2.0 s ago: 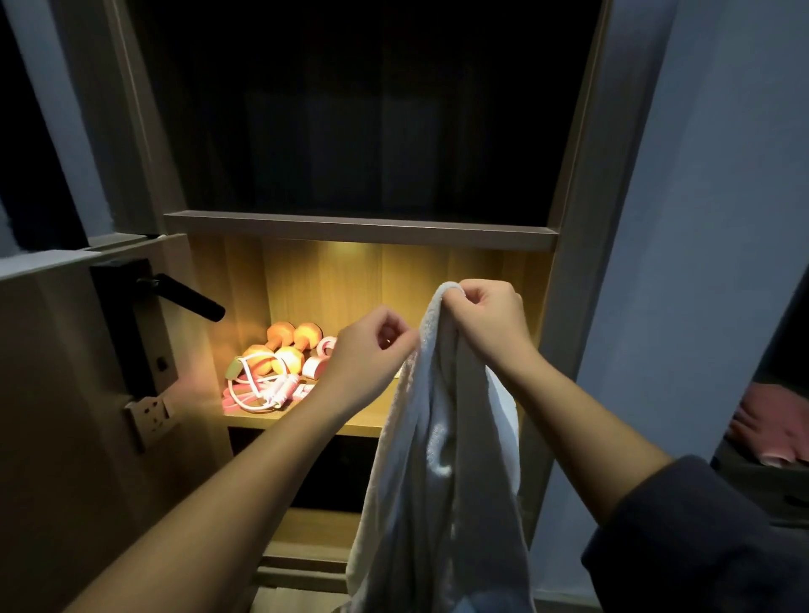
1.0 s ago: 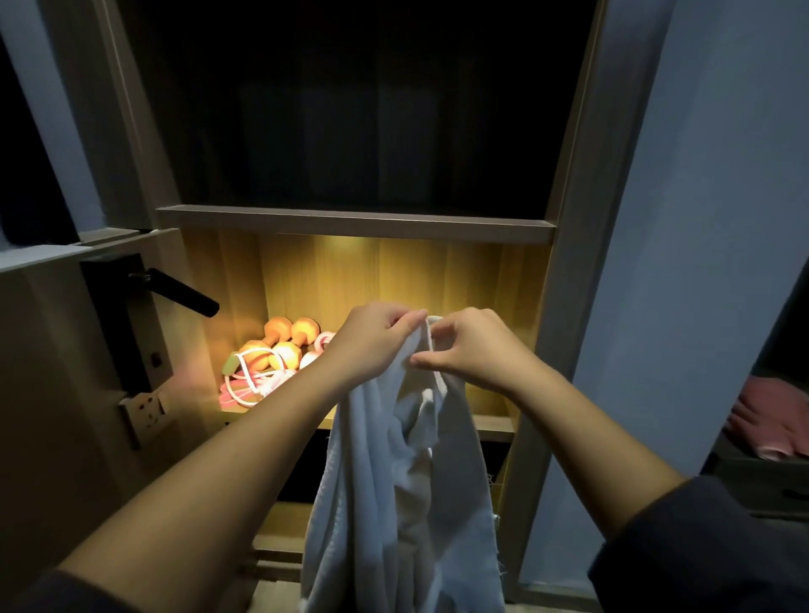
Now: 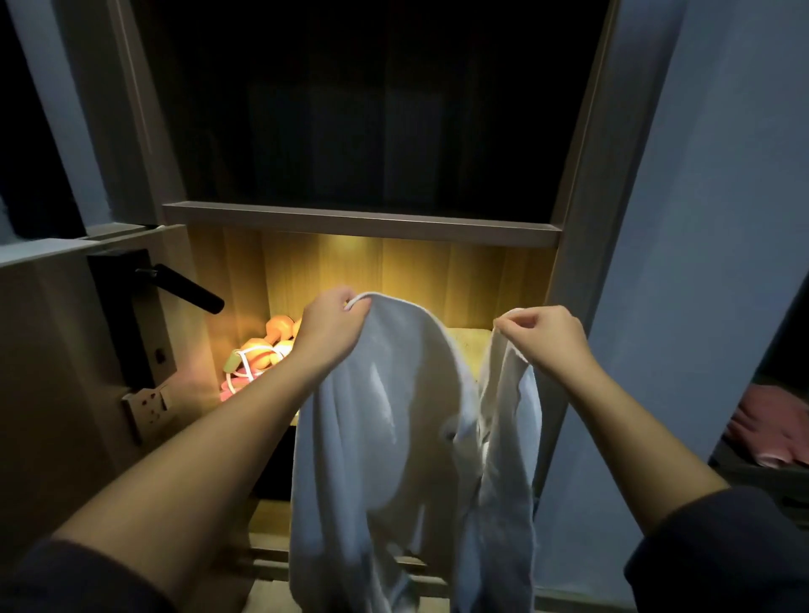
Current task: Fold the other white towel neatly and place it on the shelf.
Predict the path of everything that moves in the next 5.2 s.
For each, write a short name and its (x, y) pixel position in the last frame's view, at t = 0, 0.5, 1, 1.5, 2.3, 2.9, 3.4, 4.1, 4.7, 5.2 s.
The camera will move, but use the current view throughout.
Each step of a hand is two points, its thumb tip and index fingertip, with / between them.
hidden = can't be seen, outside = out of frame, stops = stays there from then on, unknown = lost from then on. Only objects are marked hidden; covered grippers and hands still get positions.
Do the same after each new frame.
white hotel towel: (411, 455) (396, 478) (400, 486) (389, 488) (415, 485) (427, 468) (398, 483) (397, 493) (411, 469) (393, 483)
left hand: (362, 293)/(360, 315) (420, 320)/(408, 334) (392, 331)/(384, 356) (379, 332)/(373, 355) (411, 339)/(388, 365) (386, 310)/(368, 334) (415, 333)/(396, 344) (394, 350)/(384, 366) (363, 372)/(340, 392) (379, 344)/(365, 352)
right hand: (496, 319)/(491, 330) (421, 342)/(415, 345) (454, 359)/(426, 352) (452, 360)/(449, 373) (448, 342)/(446, 365) (461, 338)/(471, 328) (428, 341)/(429, 349) (404, 370)/(406, 333) (481, 337)/(464, 336) (420, 369)/(421, 334)

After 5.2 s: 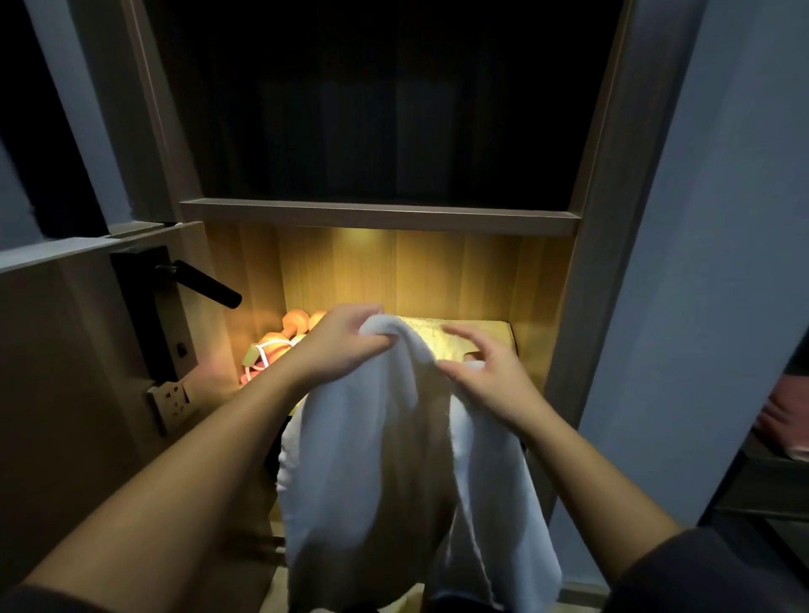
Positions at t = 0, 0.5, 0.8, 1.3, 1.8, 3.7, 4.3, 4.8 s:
white hotel towel: (411, 474) (432, 455) (429, 447) (433, 384) (453, 261) outside outside outside
left hand: (395, 335)/(381, 344) (385, 369)/(376, 370) (357, 303)/(345, 311) (332, 153)/(335, 168) outside (380, 553)/(382, 559) (392, 556)/(408, 583) (411, 559)/(424, 586)
right hand: (436, 361)/(437, 325) (491, 337)/(469, 332) (486, 333)/(470, 335) (479, 211)/(466, 218) outside (434, 563)/(423, 551) (416, 559)/(416, 562) (420, 561)/(421, 563)

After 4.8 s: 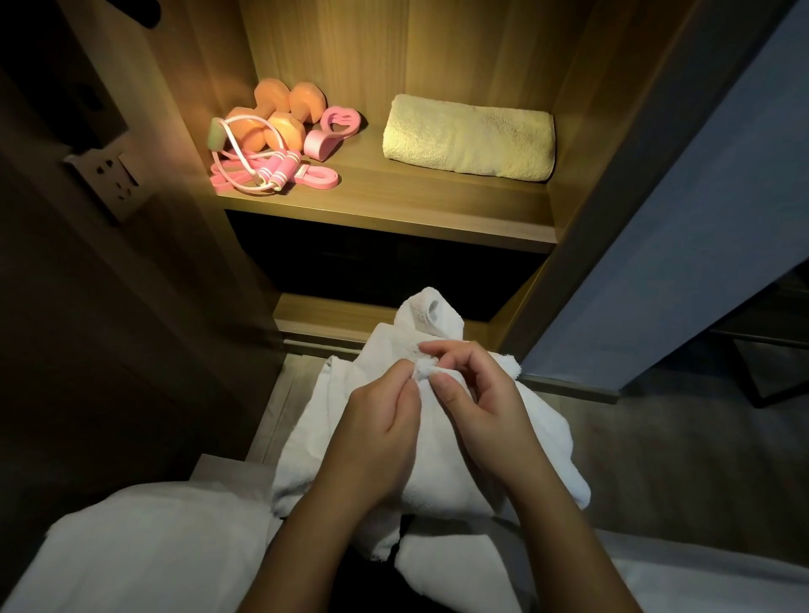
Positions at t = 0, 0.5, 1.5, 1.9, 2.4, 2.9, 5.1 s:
white hotel towel: (432, 449) (442, 458) (459, 394) (470, 349) (423, 209) (481, 159) (433, 447)
left hand: (419, 368)/(431, 392) (467, 383)/(453, 380) (479, 275)/(446, 272) (393, 312)/(389, 312) (355, 53)/(353, 46) outside (354, 409)/(357, 404)
right hand: (428, 369)/(429, 371) (467, 326)/(473, 337) (501, 259)/(522, 256) (564, 134)/(576, 163) (689, 10)/(693, 42) outside (487, 398)/(482, 400)

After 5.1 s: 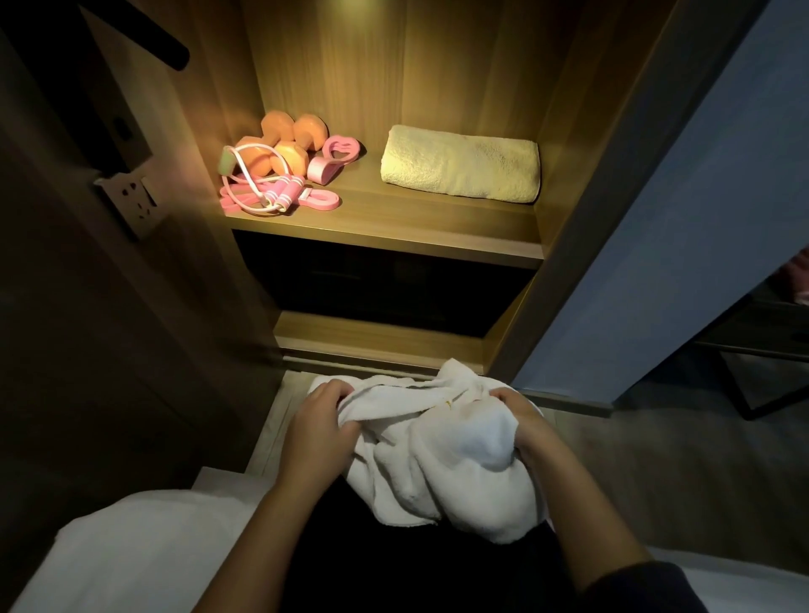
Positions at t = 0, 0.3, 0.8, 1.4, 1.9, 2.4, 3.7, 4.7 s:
white hotel towel: (430, 449) (431, 429) (435, 472) (401, 480) (392, 481) (408, 458) (403, 456) (418, 400)
left hand: (355, 411)/(358, 406) (368, 363)/(362, 375) (410, 430)/(410, 444) (373, 452)/(375, 418) (376, 429)/(381, 437) (342, 473)/(337, 420) (315, 433)/(335, 439) (299, 332)/(308, 348)
right hand: (481, 402)/(477, 405) (471, 385)/(480, 371) (464, 374)/(465, 372) (414, 424)/(422, 425) (384, 459)/(366, 424) (378, 426)/(386, 423) (382, 421)/(394, 422) (492, 324)/(490, 331)

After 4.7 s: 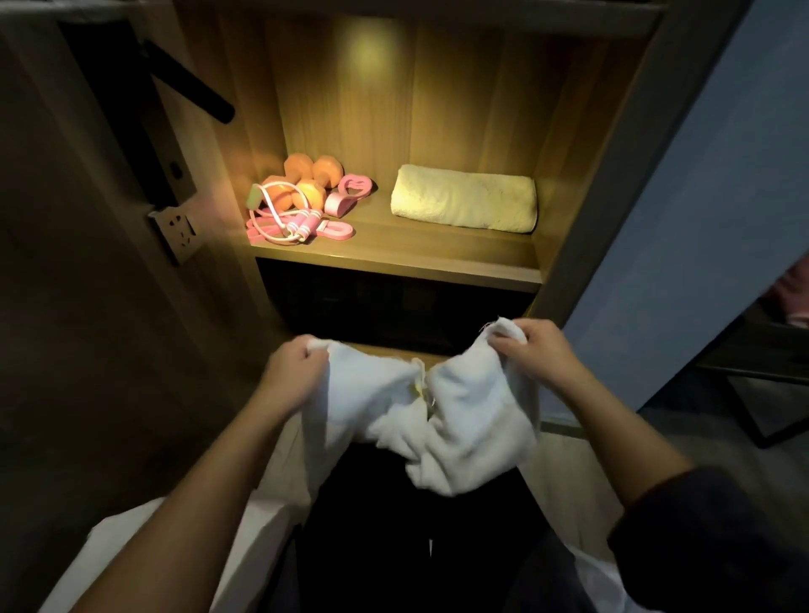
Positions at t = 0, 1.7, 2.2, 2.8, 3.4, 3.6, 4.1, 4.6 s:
white hotel towel: (423, 407) (407, 278) (410, 283) (427, 307) (451, 304) (447, 312) (448, 306) (464, 329)
right hand: (490, 338)/(488, 345) (744, 116)/(729, 144) (741, 145)/(728, 166) (722, 165)/(711, 188) (461, 143)/(463, 160) (456, 138)/(450, 147) (506, 111)/(499, 145) (564, 159)/(553, 169)

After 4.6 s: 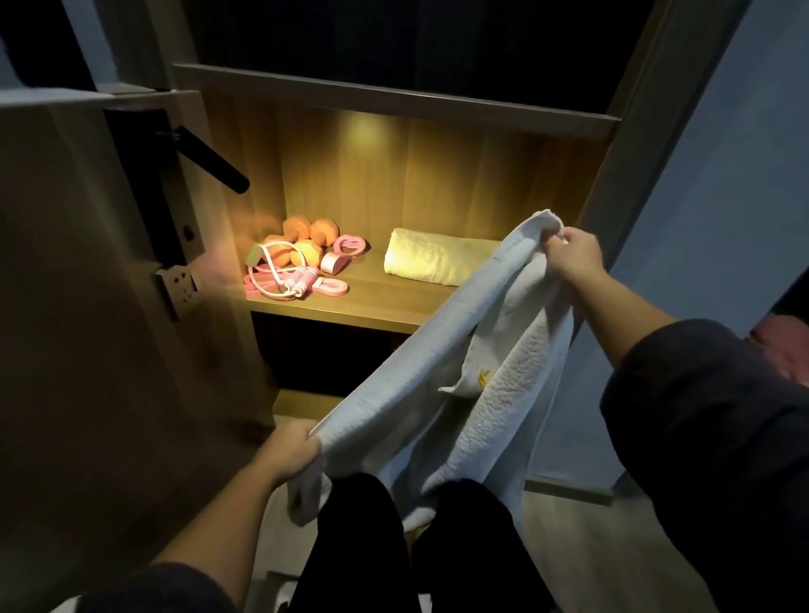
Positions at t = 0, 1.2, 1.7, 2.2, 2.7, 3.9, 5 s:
white hotel towel: (461, 386) (455, 386) (457, 391) (464, 399) (472, 403) (443, 384) (434, 398)
left hand: (313, 438)/(317, 446) (277, 445)/(267, 446) (294, 443)/(304, 449) (259, 493)/(256, 482) (215, 462)/(219, 465) (352, 230)/(355, 232) (480, 312)/(462, 291)
right hand: (550, 231)/(540, 239) (572, 238)/(568, 243) (580, 245)/(575, 249) (590, 252)/(586, 257) (580, 257)/(572, 263) (523, 247)/(530, 277) (495, 230)/(484, 247)

